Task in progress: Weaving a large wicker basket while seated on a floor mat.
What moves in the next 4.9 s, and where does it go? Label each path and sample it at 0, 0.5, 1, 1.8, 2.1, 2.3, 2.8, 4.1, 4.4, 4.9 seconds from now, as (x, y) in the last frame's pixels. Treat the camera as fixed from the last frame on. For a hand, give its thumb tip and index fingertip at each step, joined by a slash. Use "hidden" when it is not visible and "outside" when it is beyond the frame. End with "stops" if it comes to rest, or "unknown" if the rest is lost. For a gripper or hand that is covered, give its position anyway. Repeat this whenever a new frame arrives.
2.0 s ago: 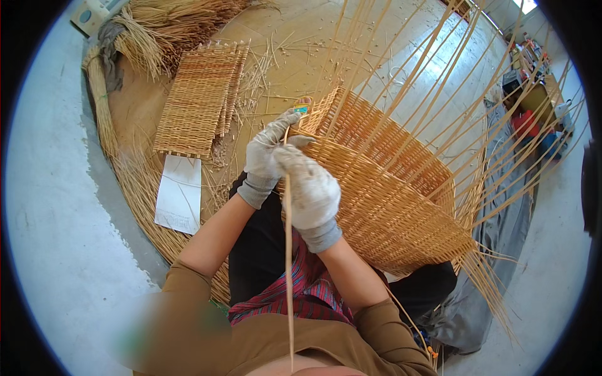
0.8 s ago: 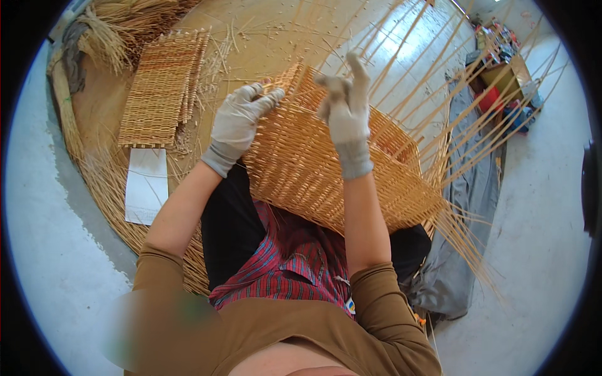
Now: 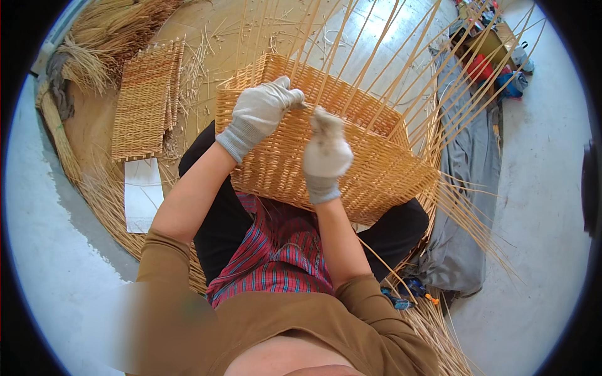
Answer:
large wicker basket: (320, 146) (328, 152) (337, 132) (340, 118) (338, 111) (333, 108) (336, 106) (326, 137) stops
blue and white tape measure: (352, 294) (352, 294) (365, 285) (286, 149) (266, 179) (266, 158) (261, 178) (396, 152) (397, 126) (461, 143)
left hand: (290, 105)/(295, 102) (300, 123)/(304, 96) (322, 94)/(321, 71) (250, 124)/(234, 110) (263, 103)/(250, 90) (256, 101)/(241, 90) (265, 94)/(243, 79) (225, 55)/(224, 45) (231, 54)/(232, 45) (213, 49)/(208, 46)
right hand: (319, 125)/(319, 115) (333, 267)/(333, 254) (373, 283)/(363, 269) (288, 123)/(278, 134) (267, 158)/(260, 168) (268, 129)/(257, 143) (265, 152)/(255, 163) (389, 144)/(387, 152) (392, 121)/(392, 125) (447, 129)/(445, 137)

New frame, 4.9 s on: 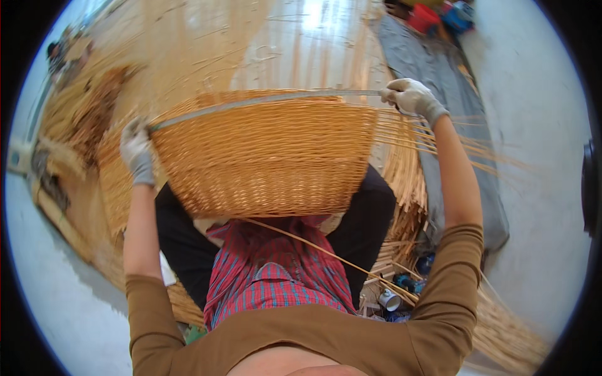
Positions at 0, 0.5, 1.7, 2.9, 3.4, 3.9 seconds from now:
large wicker basket: (265, 155) (262, 156) (251, 147) (272, 153) (273, 152) (274, 149)
blue and white tape measure: (399, 98) (401, 112) (229, 233) (256, 237) stops
left hand: (143, 121)/(140, 119) (139, 121)/(136, 123) (217, 197)/(224, 194) (243, 208)/(253, 212) (246, 213)/(250, 210) (245, 213)/(250, 211)
right hand: (382, 91)/(387, 100) (386, 109)/(391, 113) (238, 191)/(234, 183) (234, 66)/(227, 70) (222, 70)/(223, 73) (223, 70)/(225, 71)

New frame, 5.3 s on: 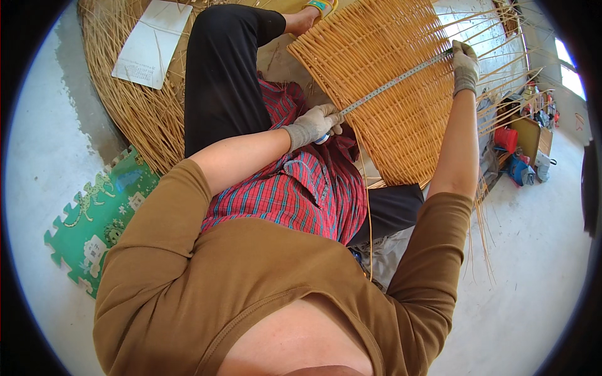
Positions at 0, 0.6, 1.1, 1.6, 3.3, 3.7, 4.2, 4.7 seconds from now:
large wicker basket: (381, 86) (383, 90) (379, 87) (382, 90) (387, 95) (386, 97) (394, 90) (400, 84)
blue and white tape measure: (322, 135) (324, 138) (329, 149) (331, 151) (341, 166) (339, 165) (348, 161) (349, 158)
left hand: (342, 116)/(341, 121) (341, 118)/(342, 123) (352, 133)/(351, 137) (351, 135)/(352, 137) (362, 152)/(364, 154) (358, 149)/(359, 152) (362, 148)/(360, 152) (365, 150)/(367, 153)
right hand: (450, 38)/(453, 44) (451, 39)/(453, 41) (457, 57)/(463, 64) (459, 58)/(461, 63) (468, 81)/(468, 85) (462, 79)/(469, 79) (463, 83)/(459, 73) (466, 83)/(466, 81)

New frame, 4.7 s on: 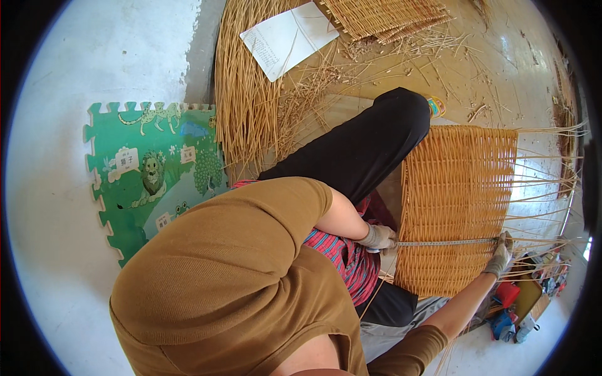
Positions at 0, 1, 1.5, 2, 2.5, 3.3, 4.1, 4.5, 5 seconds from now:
large wicker basket: (453, 209) (469, 266) (459, 217) (464, 243) (502, 245) (467, 259) (472, 234) (467, 233) (473, 249)
blue and white tape measure: (378, 244) (379, 271) (358, 236) (368, 255) (360, 267) (345, 290) stops
left hand: (395, 246)/(395, 249) (472, 260)/(474, 262) (471, 284)/(479, 277) (464, 323)/(485, 303) (502, 213)/(506, 192) (462, 270)/(484, 274) (490, 276)/(505, 261) (437, 230)/(462, 230) (459, 194)/(472, 182)
right hand: (504, 234)/(504, 231) (400, 281)/(393, 271) (381, 233)/(379, 230) (385, 247)/(383, 244) (419, 223)/(428, 212) (486, 290)/(495, 298) (481, 283)/(487, 283) (468, 286)/(480, 290) (424, 233)/(447, 224)

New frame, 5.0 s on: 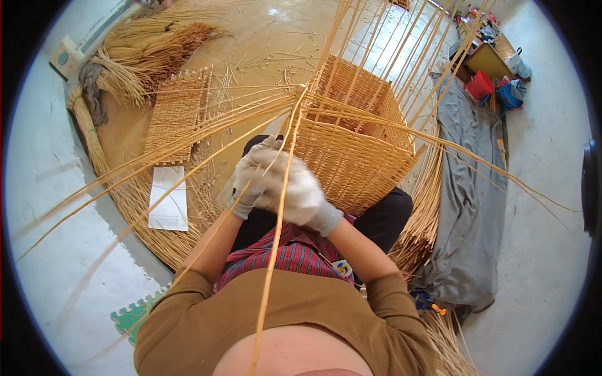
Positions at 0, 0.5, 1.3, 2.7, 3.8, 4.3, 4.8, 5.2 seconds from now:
left hand: (270, 152)/(271, 136) (243, 74)/(245, 56) (313, 127)/(316, 109) (304, 111)/(304, 109) (348, 127)/(336, 133) (354, 113)/(334, 94) (389, 135)/(375, 138) (333, 154)/(333, 137)
right hand: (265, 197)/(261, 178) (337, 167)/(335, 179) (382, 136)/(389, 118) (315, 118)/(315, 111) (377, 97)/(387, 75) (391, 151)/(390, 144) (419, 119)/(434, 99) (361, 135)/(368, 118)

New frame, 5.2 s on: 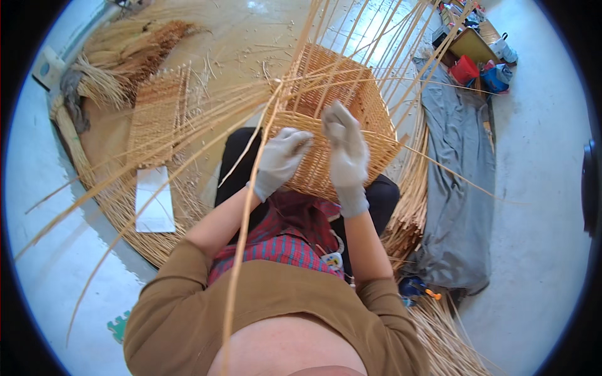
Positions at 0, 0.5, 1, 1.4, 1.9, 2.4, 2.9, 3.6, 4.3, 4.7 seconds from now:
left hand: (314, 144)/(312, 126) (262, 128)/(265, 108) (272, 137)/(260, 112) (273, 134)/(262, 109) (271, 135)/(262, 114) (309, 106)/(306, 102) (337, 113)/(331, 107) (369, 141)/(381, 130) (367, 179)/(380, 170) (282, 131)/(278, 124)
right hand: (341, 122)/(347, 105) (302, 60)/(341, 66) (280, 54)/(289, 58) (295, 82)/(325, 55) (346, 125)/(349, 122) (327, 73)/(333, 59) (367, 125)/(368, 119) (415, 126)/(428, 112) (455, 156)/(465, 155) (372, 161)/(372, 148)

